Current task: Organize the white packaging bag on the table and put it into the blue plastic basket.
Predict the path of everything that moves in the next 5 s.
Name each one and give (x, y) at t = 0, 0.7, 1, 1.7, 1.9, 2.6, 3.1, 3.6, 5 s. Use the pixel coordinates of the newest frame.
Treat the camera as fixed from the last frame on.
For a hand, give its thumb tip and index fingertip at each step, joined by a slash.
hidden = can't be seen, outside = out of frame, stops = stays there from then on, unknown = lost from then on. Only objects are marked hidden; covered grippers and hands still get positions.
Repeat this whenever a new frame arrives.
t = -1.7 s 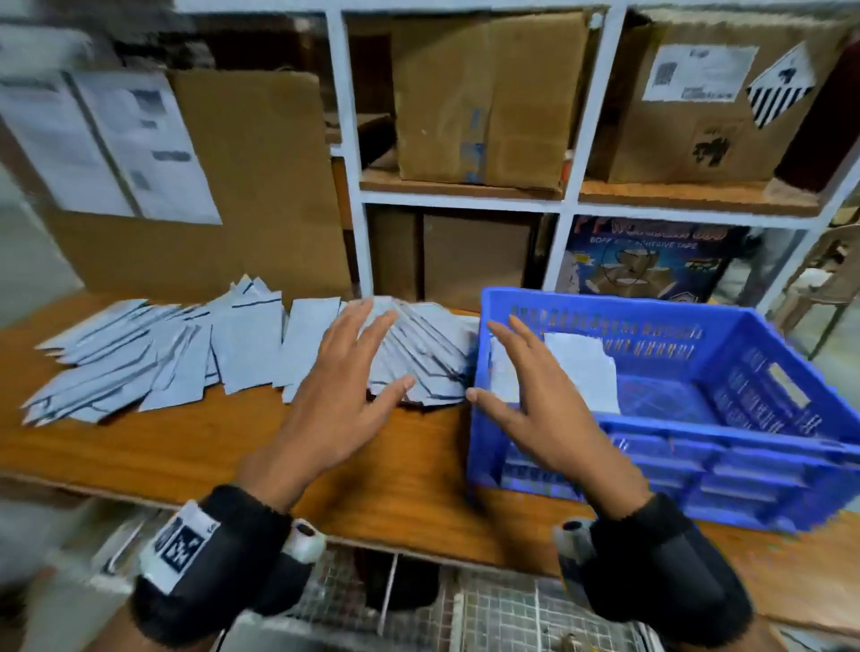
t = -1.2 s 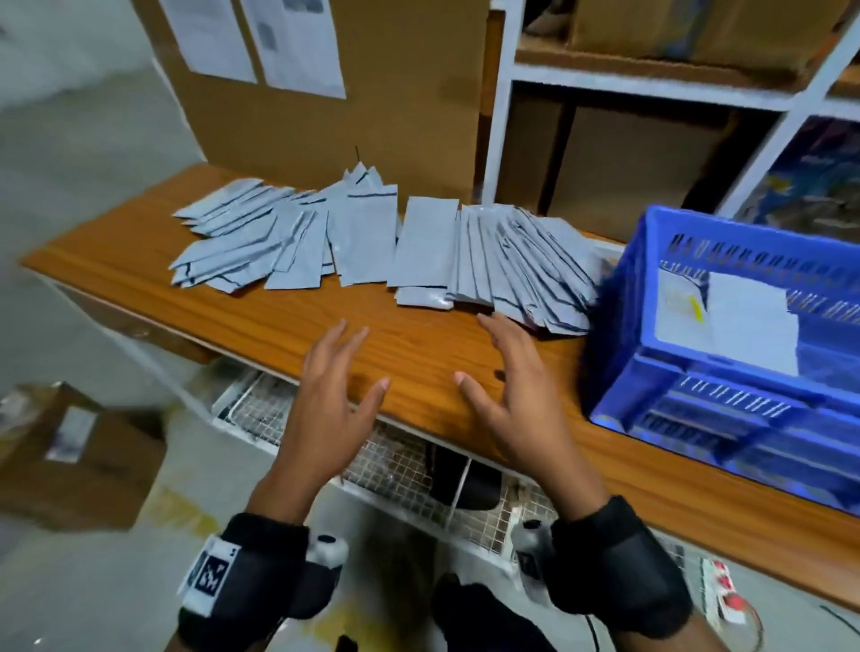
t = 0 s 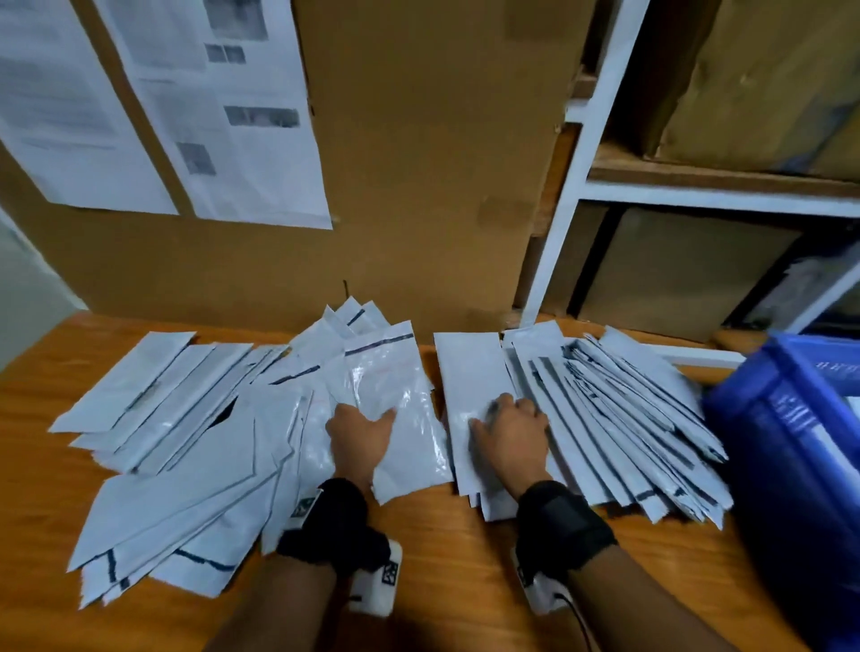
white packaging bag: (399, 410) (407, 405) (487, 445) outside outside outside outside outside outside
white packaging bag: (474, 399) (493, 411) (608, 475) outside outside outside outside outside outside
left hand: (401, 399)/(370, 413) (394, 392)/(381, 374) (475, 426)/(474, 429) outside outside outside outside outside outside
right hand: (475, 421)/(501, 409) (510, 416)/(516, 411) (636, 491)/(666, 464) outside outside outside outside outside outside

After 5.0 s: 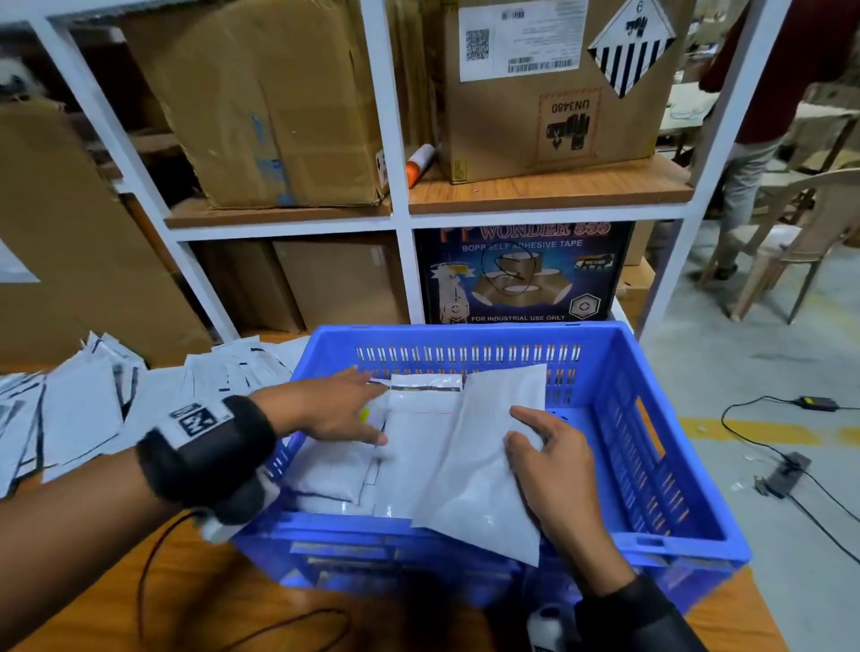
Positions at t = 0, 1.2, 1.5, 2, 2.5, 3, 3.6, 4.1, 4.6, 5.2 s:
white packaging bag: (486, 457) (403, 453) (417, 454) (420, 453) (401, 437) stops
left hand: (385, 435)/(385, 377) (327, 461)/(326, 401) (336, 470)/(336, 432) (328, 463)/(330, 427) (288, 420)/(286, 379) outside outside outside outside outside
right hand: (515, 435)/(513, 405) (400, 470)/(396, 390) (407, 493)/(399, 404) (403, 486)/(404, 401) (349, 415)/(372, 336) (15, 608)/(98, 495) outside outside/(5, 435) (46, 418)/(72, 396) (50, 413)/(92, 387)

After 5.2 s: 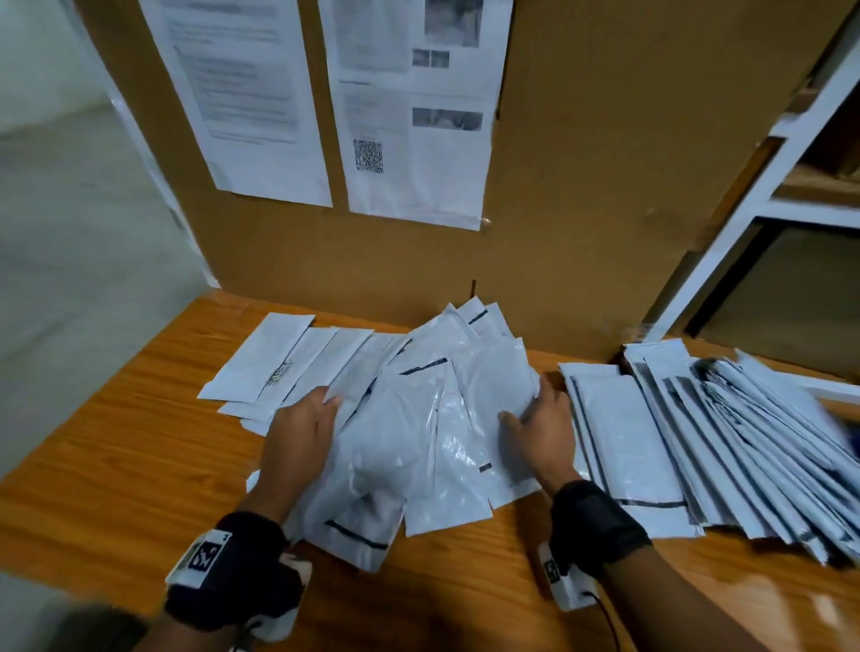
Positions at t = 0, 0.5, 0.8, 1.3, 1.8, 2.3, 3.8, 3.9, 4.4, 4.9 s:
white packaging bag: (365, 444) (443, 418) (580, 436) outside outside outside outside outside outside outside
white packaging bag: (500, 403) (563, 424) (722, 490) outside outside outside outside outside outside outside
left hand: (336, 394)/(339, 408) (451, 379)/(425, 396) (587, 422)/(555, 436) outside outside outside outside outside outside outside
right hand: (499, 411)/(536, 383) (574, 416)/(595, 402) (741, 492)/(780, 469) outside outside outside outside outside outside outside

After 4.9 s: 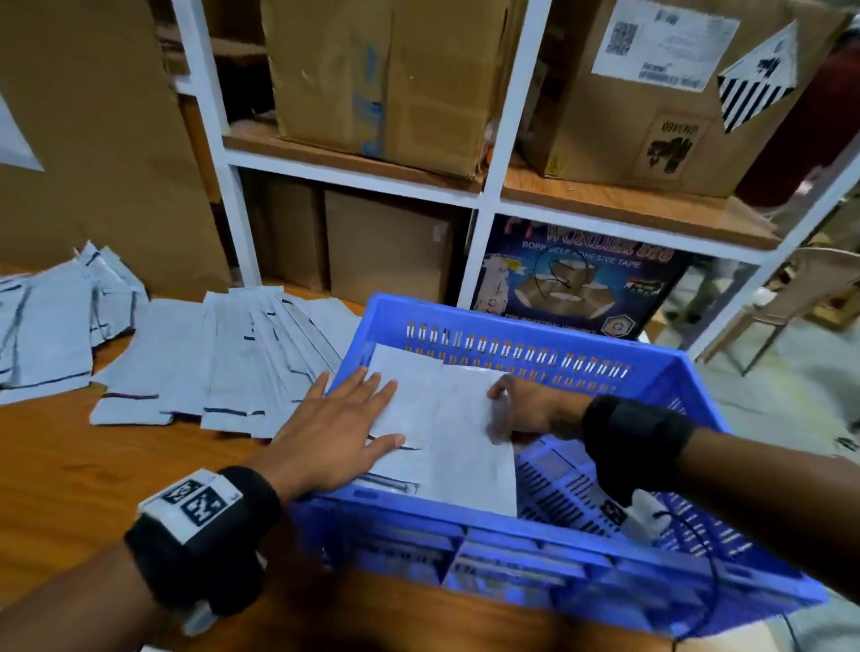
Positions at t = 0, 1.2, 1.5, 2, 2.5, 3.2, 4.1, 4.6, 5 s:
white packaging bag: (399, 410) (399, 411) (384, 406) (374, 413) stops
left hand: (405, 434)/(396, 376) (402, 443)/(392, 401) (402, 431)/(395, 379) (290, 407)/(298, 340) (10, 624)/(22, 541) outside outside outside outside
right hand: (499, 440)/(494, 403) (459, 447)/(468, 374) (457, 399)/(481, 326) (336, 443)/(401, 353) (74, 643)/(161, 531) outside outside outside outside

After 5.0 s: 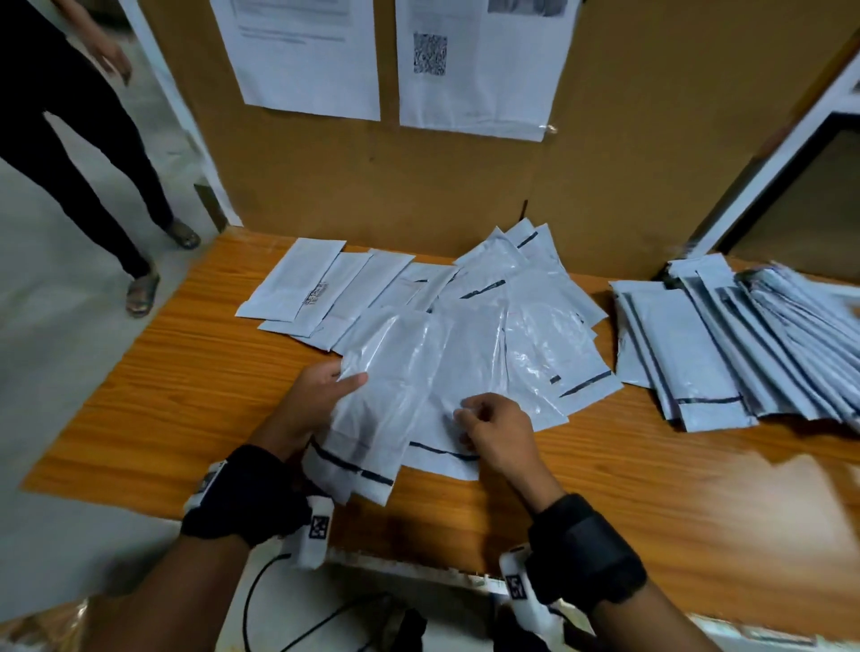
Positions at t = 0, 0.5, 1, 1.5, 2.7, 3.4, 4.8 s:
white packaging bag: (376, 403) (342, 391) (517, 402) outside outside outside outside
white packaging bag: (457, 390) (440, 382) (637, 421) outside outside outside outside
left hand: (370, 373)/(364, 384) (337, 360)/(336, 359) (509, 361)/(509, 383) outside outside outside outside
right hand: (453, 410)/(459, 408) (458, 395)/(465, 401) (681, 438)/(709, 381) outside outside outside outside

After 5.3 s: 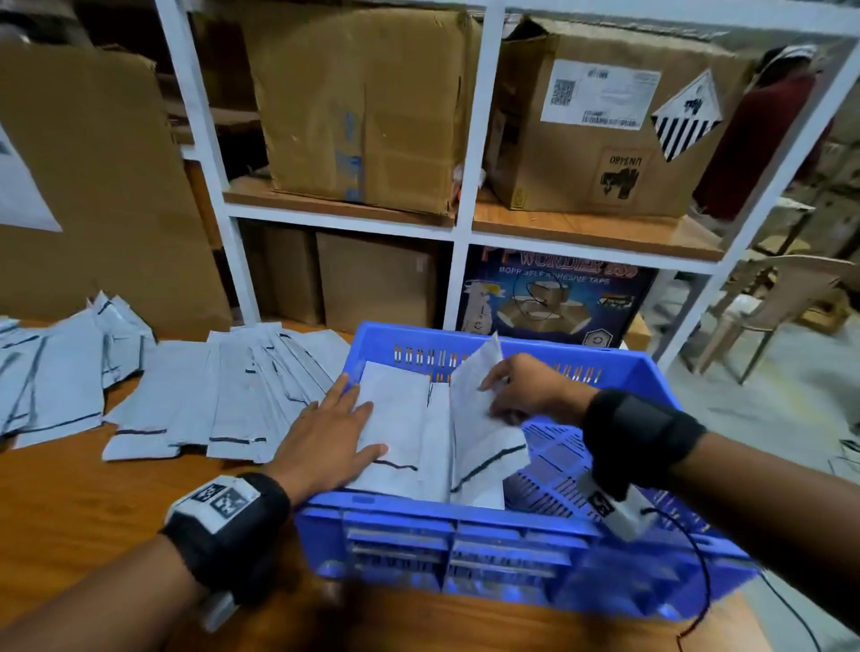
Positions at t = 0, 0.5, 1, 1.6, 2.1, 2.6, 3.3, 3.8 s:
white packaging bag: (484, 423) (460, 445) (459, 446) (455, 439) stops
left hand: (388, 442)/(372, 399) (387, 441)/(378, 395) (390, 454)/(390, 409) (386, 421)/(386, 382) (309, 439)/(316, 367) (83, 608)/(80, 536) (103, 406)/(119, 371) (239, 383)/(252, 346)
right hand: (500, 414)/(493, 397) (456, 441)/(454, 374) (454, 481)/(445, 421) (432, 399)/(445, 335) (387, 448)/(426, 379) (145, 611)/(198, 523) (174, 410)/(210, 378) (278, 356)/(320, 344)

